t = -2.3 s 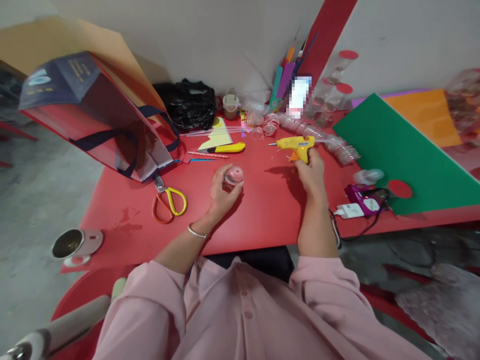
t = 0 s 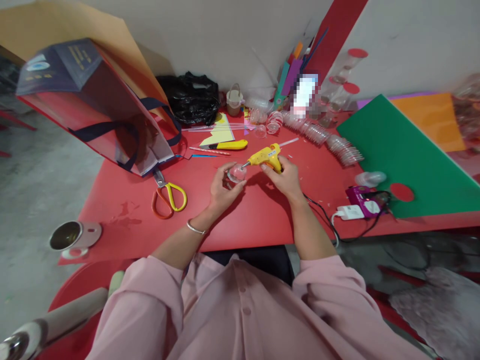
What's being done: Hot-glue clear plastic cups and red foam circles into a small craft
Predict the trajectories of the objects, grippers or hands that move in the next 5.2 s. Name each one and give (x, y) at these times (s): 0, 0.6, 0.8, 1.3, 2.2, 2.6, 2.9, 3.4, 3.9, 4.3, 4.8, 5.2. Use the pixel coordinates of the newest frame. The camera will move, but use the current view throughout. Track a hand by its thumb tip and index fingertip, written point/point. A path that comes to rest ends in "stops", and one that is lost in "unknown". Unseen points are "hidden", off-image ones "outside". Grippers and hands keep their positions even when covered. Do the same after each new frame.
left hand: (244, 182)/(234, 166) (245, 183)/(234, 167) (245, 183)/(234, 167) (244, 182)/(233, 167) (244, 181)/(235, 166) (239, 177)/(232, 162) (236, 174)/(232, 164) (234, 171)/(236, 167) stops

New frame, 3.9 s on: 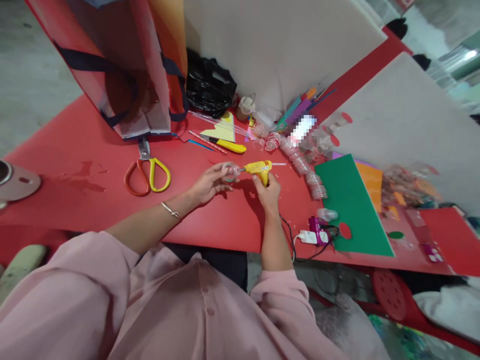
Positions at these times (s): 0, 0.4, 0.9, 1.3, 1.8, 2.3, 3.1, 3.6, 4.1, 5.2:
left hand: (229, 170)/(233, 166) (229, 169)/(233, 167) (229, 170)/(234, 169) (228, 169)/(234, 169) (230, 169)/(234, 171) (227, 167)/(232, 169) (227, 165)/(233, 174) (227, 166)/(233, 171) (237, 186)/(234, 169) (237, 184)/(231, 167)

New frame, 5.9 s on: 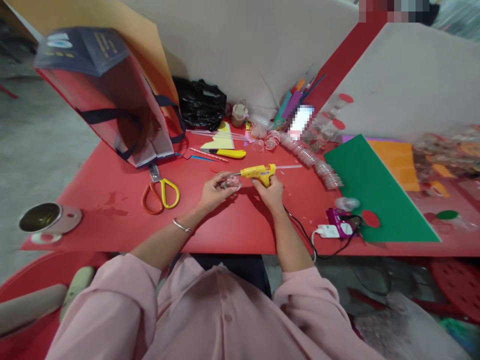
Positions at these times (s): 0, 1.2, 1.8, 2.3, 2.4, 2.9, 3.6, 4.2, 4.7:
small clear plastic cup: (231, 183) (226, 181) (221, 178) stops
left hand: (239, 189)/(234, 175) (237, 188)/(229, 174) (234, 183)/(220, 173) stops

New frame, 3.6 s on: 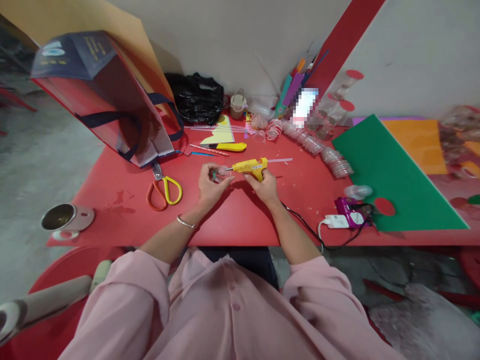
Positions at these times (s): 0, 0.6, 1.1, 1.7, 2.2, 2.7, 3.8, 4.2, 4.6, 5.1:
left hand: (233, 177)/(218, 169) (234, 177)/(218, 169) (233, 176)/(217, 168) (233, 176)/(220, 168) (232, 177)/(225, 165) (233, 178)/(229, 164) (232, 176)/(227, 165) stops

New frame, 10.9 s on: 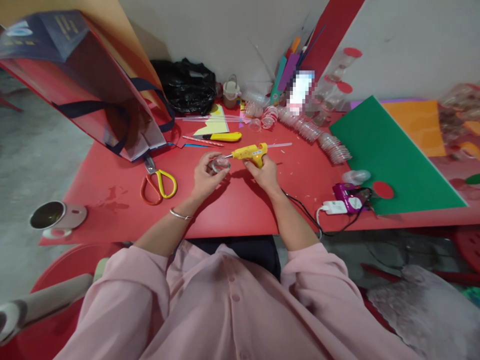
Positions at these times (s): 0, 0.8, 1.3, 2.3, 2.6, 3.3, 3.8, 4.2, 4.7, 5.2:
small clear plastic cup: (220, 164) (221, 166) (218, 163) (215, 167) (219, 167) (225, 173) (226, 175) (227, 179) stops
left hand: (229, 171)/(221, 156) (232, 173)/(221, 158) (228, 168)/(222, 154) (229, 170)/(216, 163) (230, 171)/(221, 163) (233, 180)/(224, 171) (235, 184)/(224, 174) (230, 173)/(215, 174) (222, 166)/(217, 157) unknown
right hand: (244, 160)/(250, 160) (243, 160)/(249, 159) (243, 161)/(249, 160) (240, 164)/(245, 163) (242, 165)/(245, 162) (245, 170)/(247, 168) (247, 167)/(250, 165) (252, 159)/(256, 159) (245, 162)/(249, 160) (246, 160)/(251, 159)

